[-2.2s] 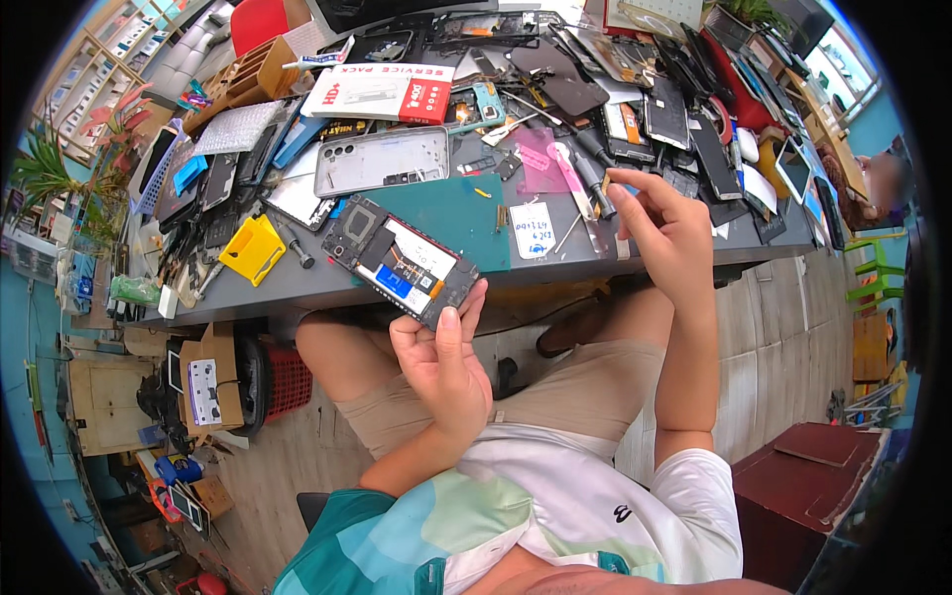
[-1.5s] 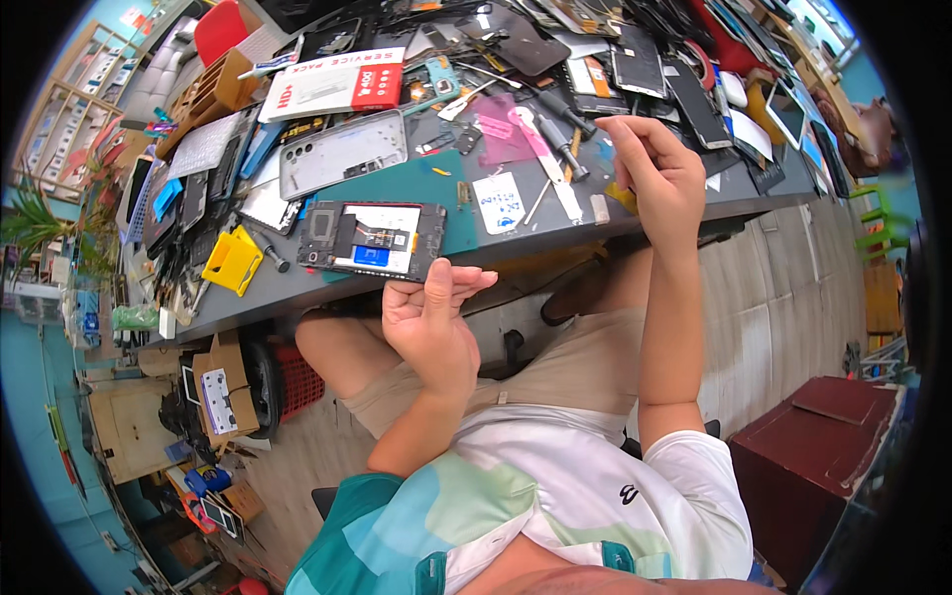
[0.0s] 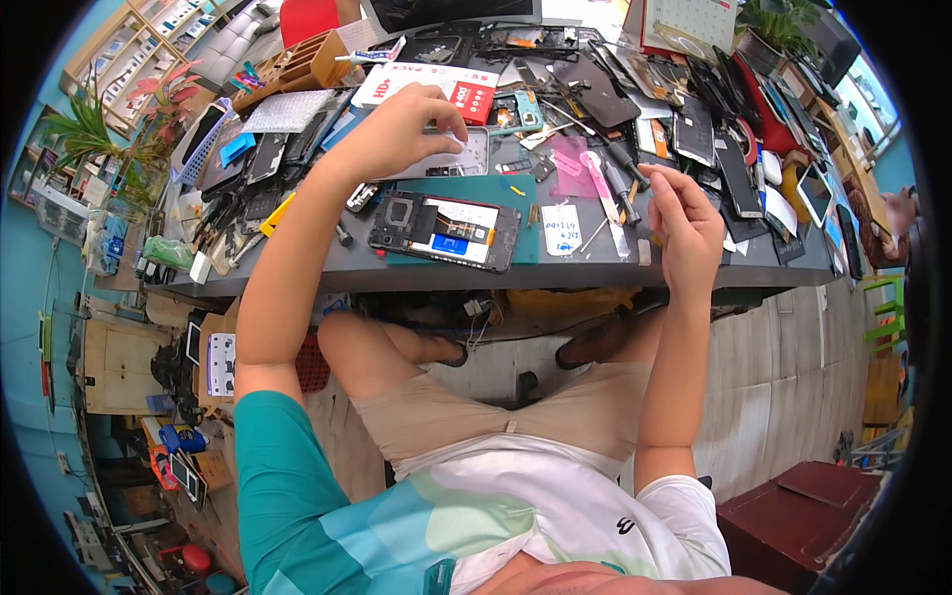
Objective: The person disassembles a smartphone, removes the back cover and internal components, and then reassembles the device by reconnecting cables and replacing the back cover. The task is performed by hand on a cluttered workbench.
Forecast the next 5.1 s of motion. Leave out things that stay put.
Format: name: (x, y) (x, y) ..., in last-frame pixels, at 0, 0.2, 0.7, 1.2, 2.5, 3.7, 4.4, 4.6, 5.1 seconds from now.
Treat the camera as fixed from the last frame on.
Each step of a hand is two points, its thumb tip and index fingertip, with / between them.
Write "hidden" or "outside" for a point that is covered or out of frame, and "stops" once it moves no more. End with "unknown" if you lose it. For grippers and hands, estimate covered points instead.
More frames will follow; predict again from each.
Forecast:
left hand: (457, 150)/(456, 139) (462, 154)/(460, 142) (467, 152)/(463, 142) (470, 100)/(464, 91) (454, 99)/(469, 66) (457, 175)/(480, 112) (458, 204)/(479, 138) (469, 190)/(491, 119) (451, 194)/(466, 122)
right hand: (656, 179)/(642, 168) (655, 181)/(641, 169) (652, 182)/(639, 173) (652, 179)/(640, 170) (673, 164)/(671, 137) unknown

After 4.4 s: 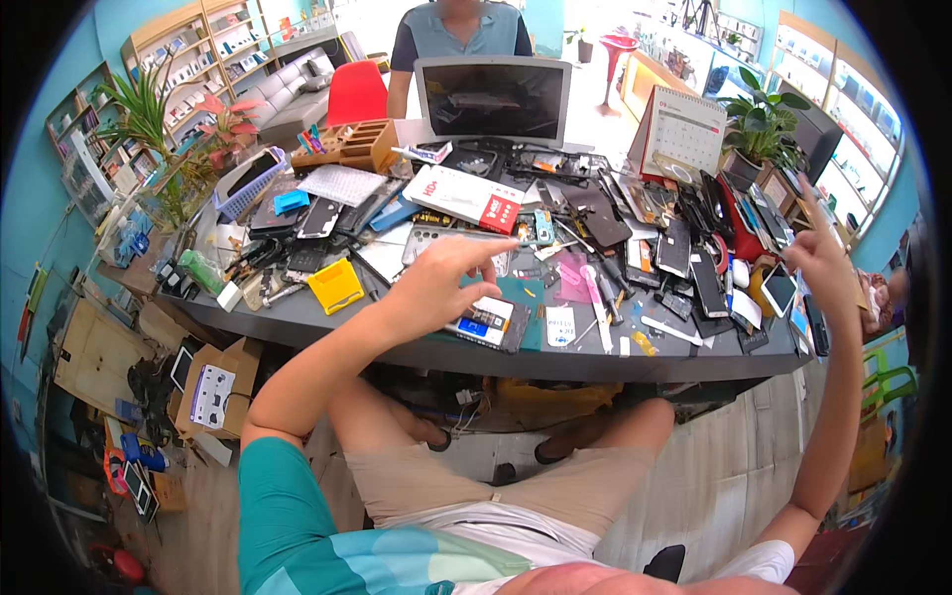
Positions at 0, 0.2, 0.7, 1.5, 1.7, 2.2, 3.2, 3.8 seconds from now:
slim gray precision screwdriver: (607, 295) (607, 295) (607, 295) (623, 299) (623, 299) (649, 285) (586, 286) (586, 289)
left hand: (490, 292)/(517, 243) (501, 282)/(529, 230) (488, 283)/(511, 229) (511, 297)/(535, 243) (512, 297)/(538, 245) (517, 297)/(541, 235) (530, 306)/(550, 232) (530, 310)/(549, 238)
right hand: (796, 256)/(800, 180) (760, 257)/(758, 154) (632, 318)/(617, 290) (620, 324)/(628, 308) (625, 320)/(633, 305) (640, 278)/(651, 267) (570, 280)/(582, 254) (565, 287)/(582, 256)

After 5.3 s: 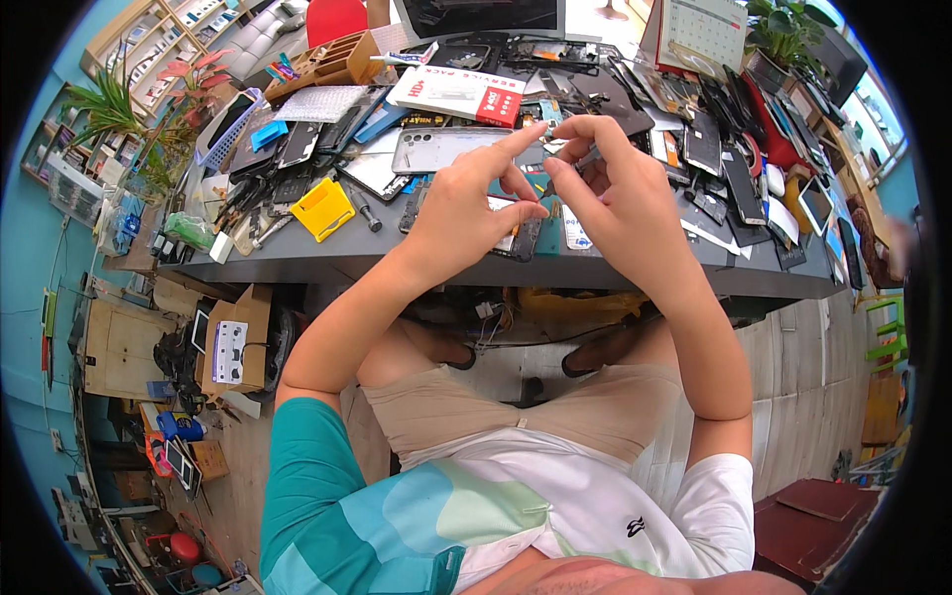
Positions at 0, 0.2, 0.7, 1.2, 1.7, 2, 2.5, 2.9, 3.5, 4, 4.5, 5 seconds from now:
slim gray precision screwdriver: (574, 176) (579, 173) (584, 181) (575, 173) (569, 176) (564, 174) (558, 177) (559, 174) (552, 185) hidden hidden hidden
left hand: (535, 211)/(546, 125) (535, 212)/(544, 126) (538, 215)/(549, 127) (525, 203)/(534, 122) (503, 225)/(526, 143) (502, 238)/(527, 153) (504, 241)/(524, 153) (504, 239)/(523, 155) (505, 250)/(525, 165) (510, 250)/(522, 164) (505, 261)/(511, 217) (507, 269)/(518, 252)
right hand: (562, 170)/(567, 139) (561, 171)/(565, 136) (567, 176)/(569, 143) (564, 165)/(568, 145) (550, 175)/(557, 155) (547, 179)/(551, 159) (550, 181)/(545, 158) (553, 184)/(544, 161) (543, 192)/(552, 171) (533, 198)/(554, 180) (533, 215)/(547, 187) (535, 207)/(545, 182)

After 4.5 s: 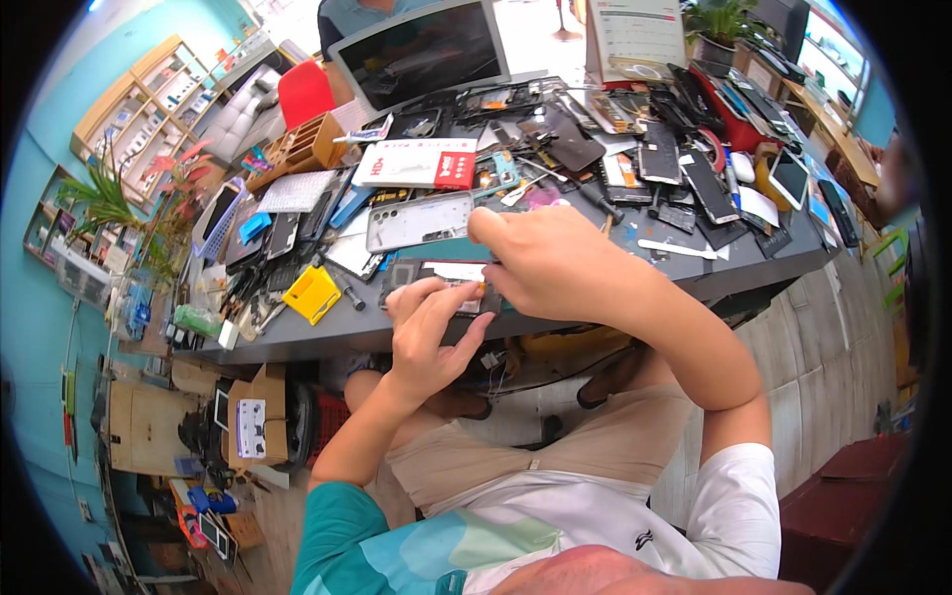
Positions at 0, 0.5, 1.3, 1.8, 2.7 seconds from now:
left hand: (480, 320)/(473, 281) (484, 327)/(488, 311) (482, 329)/(489, 311) (481, 330)/(483, 315) (483, 327)/(491, 314)

